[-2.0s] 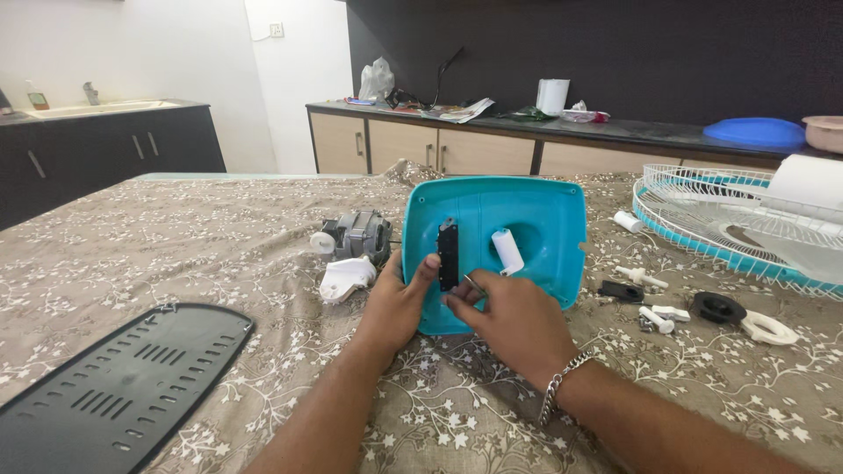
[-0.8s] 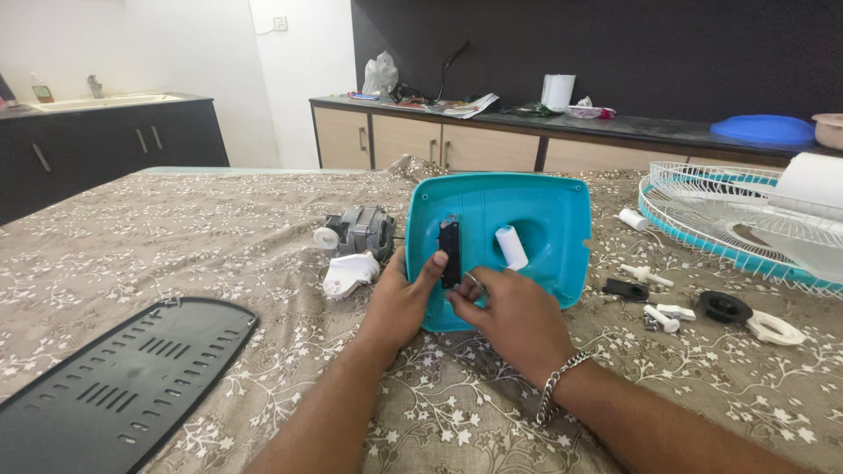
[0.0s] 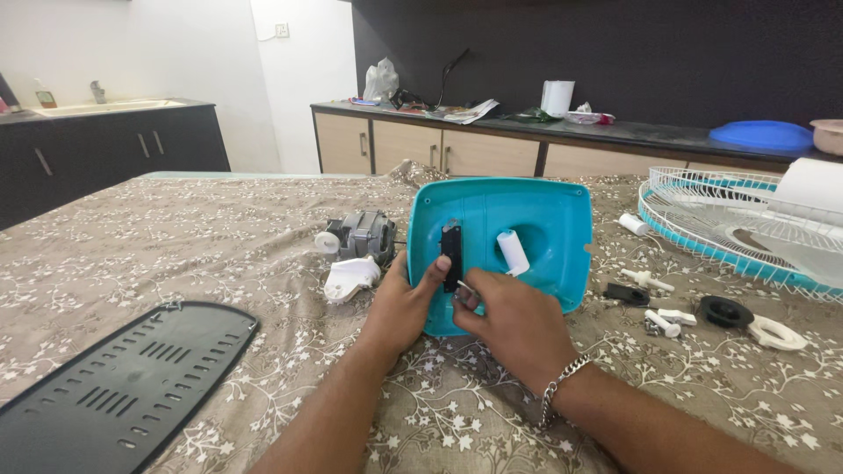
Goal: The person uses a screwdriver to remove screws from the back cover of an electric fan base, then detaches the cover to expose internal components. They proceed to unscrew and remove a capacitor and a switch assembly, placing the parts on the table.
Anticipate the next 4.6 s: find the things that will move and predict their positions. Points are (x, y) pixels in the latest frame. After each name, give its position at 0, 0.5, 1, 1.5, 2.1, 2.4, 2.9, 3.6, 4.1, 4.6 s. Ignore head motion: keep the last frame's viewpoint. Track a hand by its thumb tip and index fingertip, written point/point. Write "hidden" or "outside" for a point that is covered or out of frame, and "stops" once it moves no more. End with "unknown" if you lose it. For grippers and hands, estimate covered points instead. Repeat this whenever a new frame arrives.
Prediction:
teal plastic fan base: (498, 253) (494, 253) (494, 253) (494, 253) (494, 253) (494, 253) (494, 253) (492, 250) (472, 251) (477, 252)
green-handled screwdriver: (469, 290) (504, 279) (527, 347) (522, 355) (545, 339) (557, 341) (555, 327) (537, 330) (524, 320) (514, 329)
small metal screw: hidden (465, 289) (481, 281) (457, 287) (310, 314) (252, 325) hidden hidden hidden hidden
left hand: (444, 259)/(435, 258) (428, 241)/(384, 239) (472, 282)/(477, 268) (454, 297)/(449, 288) (244, 327)/(233, 329) (244, 328)/(230, 334) (352, 209)/(338, 205) (502, 286)/(499, 266) (453, 269)/(481, 272) (446, 260)/(485, 272)
right hand: (457, 312)/(470, 302) (470, 293)/(473, 290) (480, 276)/(474, 292) (470, 287)/(459, 307) (478, 282)/(489, 305) (500, 282)/(497, 301) (541, 291)/(508, 289) (532, 289)/(512, 294) (516, 282)/(490, 292) (503, 291)/(486, 306)

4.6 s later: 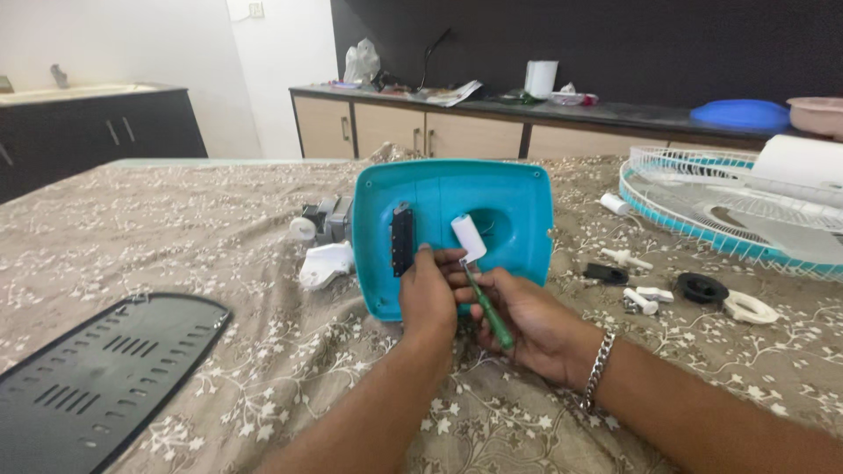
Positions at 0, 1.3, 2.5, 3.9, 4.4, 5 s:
green-handled screwdriver: (490, 313) (504, 304) (504, 295) (492, 332) (504, 317) (489, 303)
right hand: (479, 276)/(462, 291) (488, 272)/(470, 275) (484, 266)/(470, 273) (471, 277)/(458, 298) (496, 256)/(476, 270) (489, 272)/(466, 275)

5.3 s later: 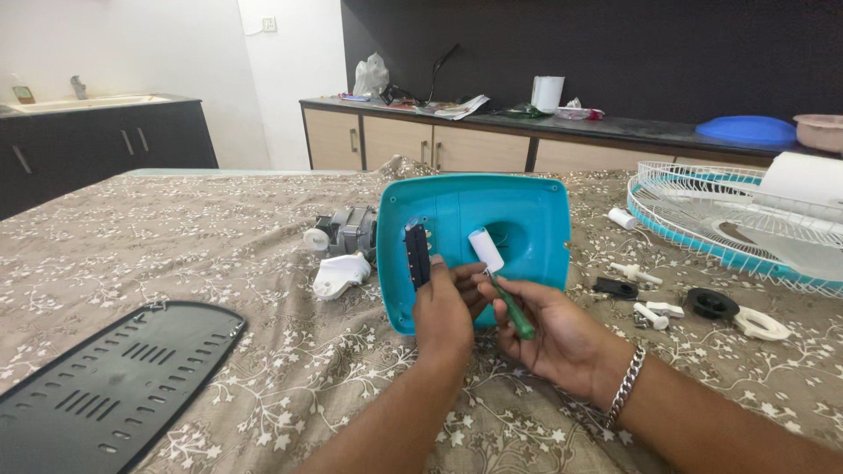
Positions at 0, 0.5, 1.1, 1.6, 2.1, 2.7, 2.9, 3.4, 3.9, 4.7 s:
green-handled screwdriver: (512, 309) (512, 312) (523, 321) (531, 319) (527, 310) (532, 311) (532, 310) (521, 322) (521, 312) (520, 306)
left hand: (433, 260)/(482, 270) (433, 259)/(482, 270) (437, 259)/(484, 268) (437, 258)/(485, 269) (437, 258)/(485, 269) (437, 258)/(485, 268) (438, 258)/(485, 269) (439, 259)/(480, 269) (466, 276)/(482, 270) (448, 270)/(481, 271)
right hand: (505, 281)/(485, 284) (504, 283)/(485, 287) (500, 280)/(501, 297) (501, 276)/(500, 295) (503, 274)/(496, 294) (508, 279)/(490, 287) (504, 273)/(503, 288) (496, 275)/(490, 296) (505, 278)/(483, 291) (503, 273)/(495, 292)

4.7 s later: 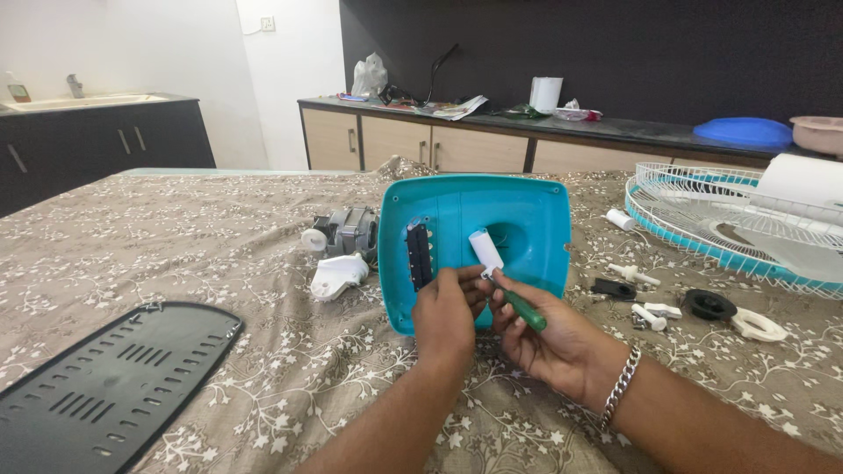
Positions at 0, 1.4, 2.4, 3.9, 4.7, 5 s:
green-handled screwdriver: (520, 307) (514, 322) (517, 279) (527, 296) (523, 319) (533, 322)
left hand: (449, 271)/(481, 271) (453, 270)/(482, 268) (468, 273)/(482, 268) (475, 287)/(487, 252) (477, 289)/(483, 266) (477, 288)/(481, 266)
right hand: (504, 274)/(495, 293) (497, 280)/(487, 287) (499, 288)/(500, 271) (519, 267)/(501, 260) (508, 287)/(487, 294) (504, 283)/(482, 292)

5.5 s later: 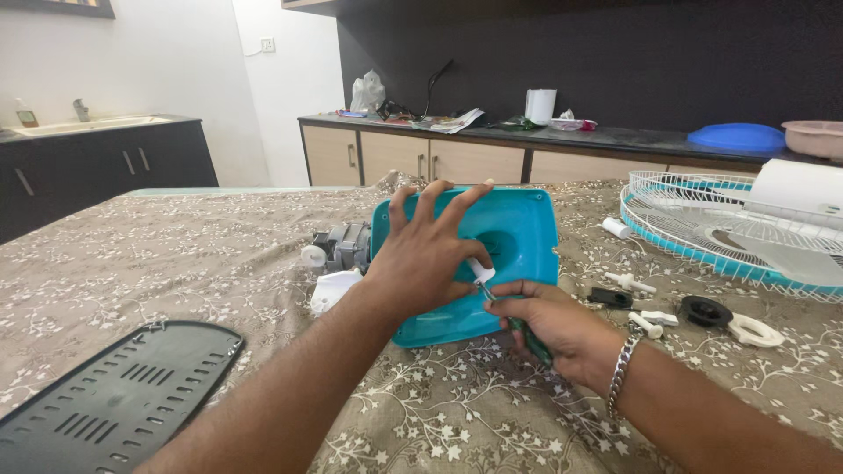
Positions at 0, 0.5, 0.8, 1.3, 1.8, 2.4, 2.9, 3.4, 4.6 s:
green-handled screwdriver: (526, 333) (507, 284) (505, 278) (502, 279) (498, 270) (506, 326) (493, 334) (502, 334) (534, 267)
white cylindrical capacitor: (481, 269) (483, 265) (482, 263) (481, 261) (477, 267) (484, 269) (484, 269) (484, 269) (516, 263)
small metal screw: (478, 284) hidden hidden hidden hidden (457, 291) (224, 306) (229, 326) hidden
left hand: (465, 300)/(479, 272) (452, 287)/(479, 265) (452, 291)/(484, 255) (456, 291)/(483, 252) (450, 295)/(494, 222) (450, 300)/(459, 279) (230, 314)/(229, 313) (221, 325)/(214, 323) (422, 270)/(382, 228)
right hand: (492, 304)/(494, 300) (482, 282)/(490, 303) (485, 281)/(488, 294) (482, 290)/(491, 300) (486, 297)/(495, 278) (466, 286)/(465, 308) (452, 295)/(442, 309) (464, 293)/(457, 306) (511, 285)/(518, 255)

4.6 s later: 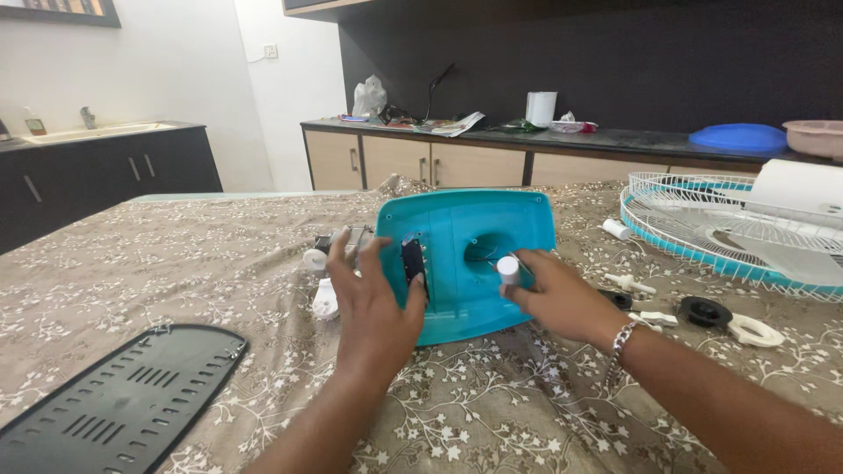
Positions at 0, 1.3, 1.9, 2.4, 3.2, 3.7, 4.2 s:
teal plastic fan base: (465, 266) (447, 273) (458, 268) (460, 273) (452, 272) (442, 275) (442, 275)
green-handled screwdriver: (527, 274) (487, 298) (430, 270) (421, 269) (439, 260) (638, 313) (683, 345)
white cylindrical capacitor: (508, 270) (452, 328) hidden hidden (451, 329) (451, 329) (465, 322)
black push-button switch assembly: (414, 266) (400, 281) (406, 267) (410, 272) (421, 268) (587, 304) (653, 372)
left hand: (416, 278)/(376, 237) (405, 252)/(384, 261) (378, 268)/(370, 232) (375, 262)/(372, 238) (357, 247)/(363, 246) (392, 256)/(368, 239) (480, 327)/(463, 300)
right hand: (505, 292)/(511, 262) (458, 322)/(461, 310) (393, 299)/(424, 259) (394, 294)/(431, 265) (411, 279)/(436, 264) (594, 302)/(601, 319) (660, 362)/(657, 362)

